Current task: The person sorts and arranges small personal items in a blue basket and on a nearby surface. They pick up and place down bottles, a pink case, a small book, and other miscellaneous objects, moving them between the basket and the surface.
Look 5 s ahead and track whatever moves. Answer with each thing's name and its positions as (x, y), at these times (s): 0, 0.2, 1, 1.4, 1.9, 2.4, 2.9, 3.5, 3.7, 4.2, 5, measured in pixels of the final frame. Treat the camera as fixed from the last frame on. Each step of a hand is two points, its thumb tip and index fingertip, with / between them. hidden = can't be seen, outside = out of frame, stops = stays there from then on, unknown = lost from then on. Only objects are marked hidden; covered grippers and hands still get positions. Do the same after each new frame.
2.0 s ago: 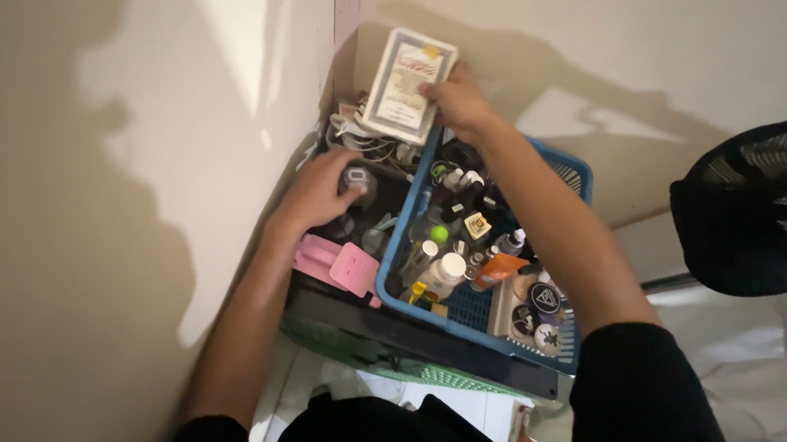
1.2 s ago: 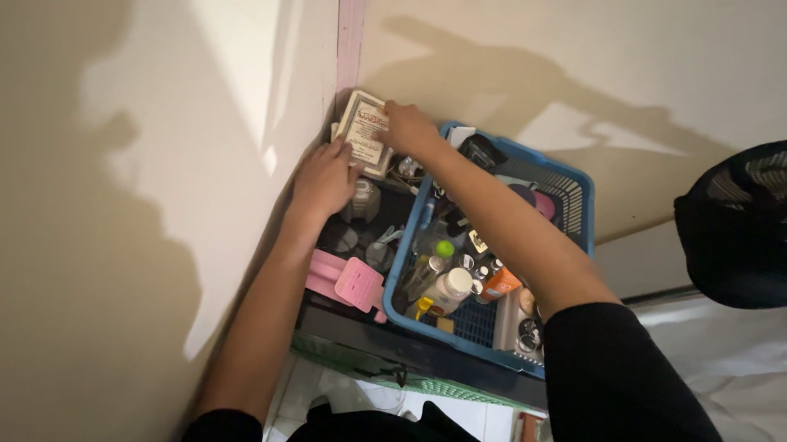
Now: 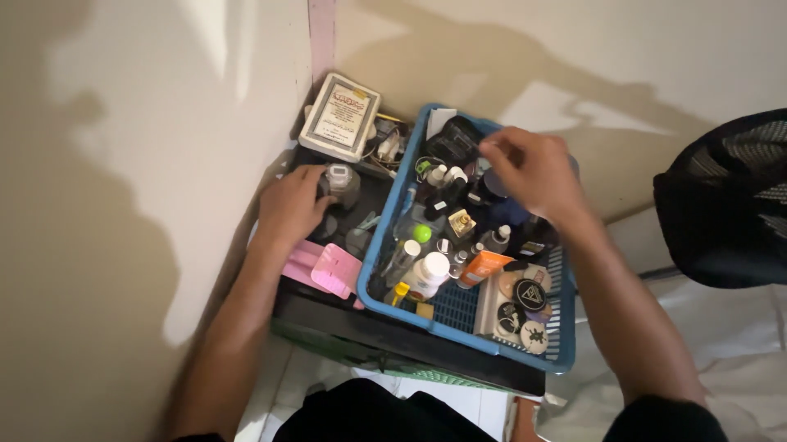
black pouch: (454, 141) (454, 141) (453, 143) (463, 125) (385, 127) (376, 137) (382, 128) stops
left hand: (330, 201)/(326, 168) (325, 207)/(332, 174) (348, 199)/(344, 174) (336, 198)/(340, 170) (338, 199)/(341, 173) (337, 198)/(340, 169) (337, 197)/(339, 168) (357, 207)/(334, 164) (362, 206)/(333, 172) (342, 210)/(352, 172) (346, 211)/(316, 180)
right hand: (481, 148)/(480, 145) (513, 162)/(514, 161) (468, 143)/(479, 132) (476, 117)/(481, 114) (400, 110)/(403, 101) (380, 144)/(377, 124) (379, 132)/(382, 116) (419, 175)/(416, 155) (446, 186)/(441, 170) (471, 207)/(465, 190) (483, 219)/(477, 205)

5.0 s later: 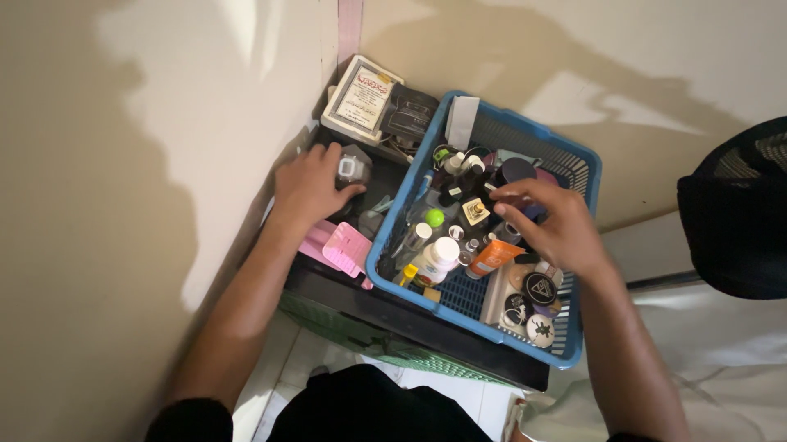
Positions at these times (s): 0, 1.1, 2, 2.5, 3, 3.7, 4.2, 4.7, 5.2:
gray watch in hexagonal case: (352, 167) (345, 155) (336, 156) stops
pink phone stand: (337, 247) (337, 247) (338, 249) (299, 258) (343, 331) (358, 340) (351, 340) (364, 344) (360, 341)
round eyeglasses: (360, 219) (360, 219) (360, 219) (360, 219) (360, 219) (333, 241) (328, 254) (319, 251) (319, 251)
left hand: (362, 193)/(335, 161) (362, 177)/(325, 144) (335, 248)/(334, 230) (285, 262)/(301, 248) (314, 300)/(324, 287) (320, 240)/(343, 224) (332, 248)/(346, 222) (382, 220)/(395, 207) (360, 215)/(383, 204)
right hand: (497, 207)/(492, 193) (510, 214)/(506, 199) (431, 410)/(427, 405) (351, 359)/(360, 370) (347, 353)/(351, 325) (362, 365)/(366, 341) (357, 366)/(356, 351) (371, 372)/(373, 341) (367, 370)/(369, 339)

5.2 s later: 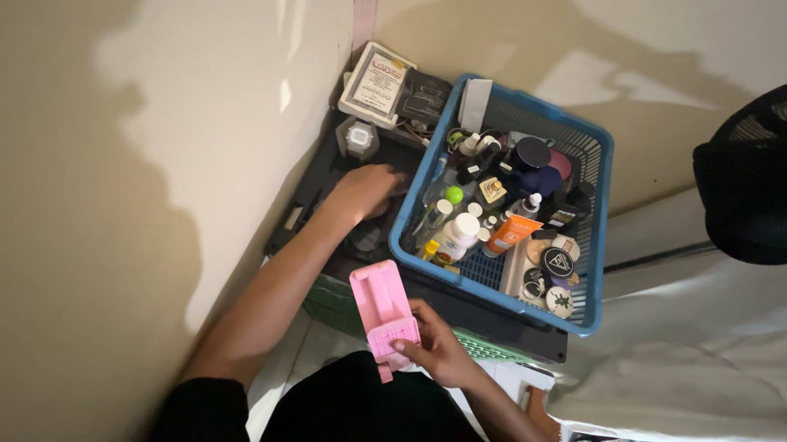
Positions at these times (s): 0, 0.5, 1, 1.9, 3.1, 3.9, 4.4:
pink phone stand: (386, 317) (372, 296) (362, 275) (376, 192) (393, 178) stops
teal clothespin: hidden hidden (292, 304) hidden hidden hidden (339, 317)
purple clothespin: hidden (331, 187) (297, 280) (330, 187) (332, 178) (369, 298) (367, 302)
left hand: (378, 198)/(401, 188) (327, 204)/(327, 198) (300, 290)/(309, 287) (363, 196)/(337, 202) (362, 174)/(344, 194) (363, 287)/(372, 292) (353, 285)/(369, 296)
right hand: (394, 344)/(394, 316) (380, 321)/(378, 292) (366, 301)/(368, 272) (377, 294)/(385, 255) (367, 315)/(371, 321) (356, 299)/(351, 272) (367, 318)/(374, 290)

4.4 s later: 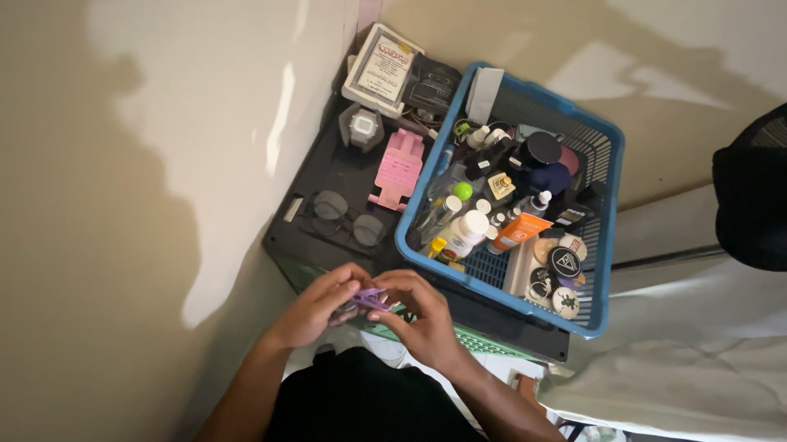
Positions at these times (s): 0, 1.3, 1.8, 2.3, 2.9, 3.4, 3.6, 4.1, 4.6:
teal clothespin: (341, 314) (363, 305) (426, 382) hidden hidden (473, 396) (458, 399) (422, 344) (382, 325)
purple clothespin: (370, 300) (403, 322) (468, 369) (503, 372) (513, 393) (565, 378) (545, 378) (498, 336) (462, 289)
left hand: (355, 282)/(371, 293) (362, 305)/(375, 275) (453, 375)/(451, 370) (487, 381)/(480, 369) (498, 399)/(496, 393) (503, 387)/(505, 375) (484, 389)/(489, 377) (422, 354)/(426, 295) (397, 346)/(401, 311)
right hand: (370, 317)/(377, 288) (412, 330)/(402, 300) (476, 382)/(472, 351) (510, 381)/(509, 365) (527, 416)/(518, 379) (564, 392)/(573, 362) (544, 387)/(551, 363) (497, 351)/(512, 329) (461, 297)/(468, 288)

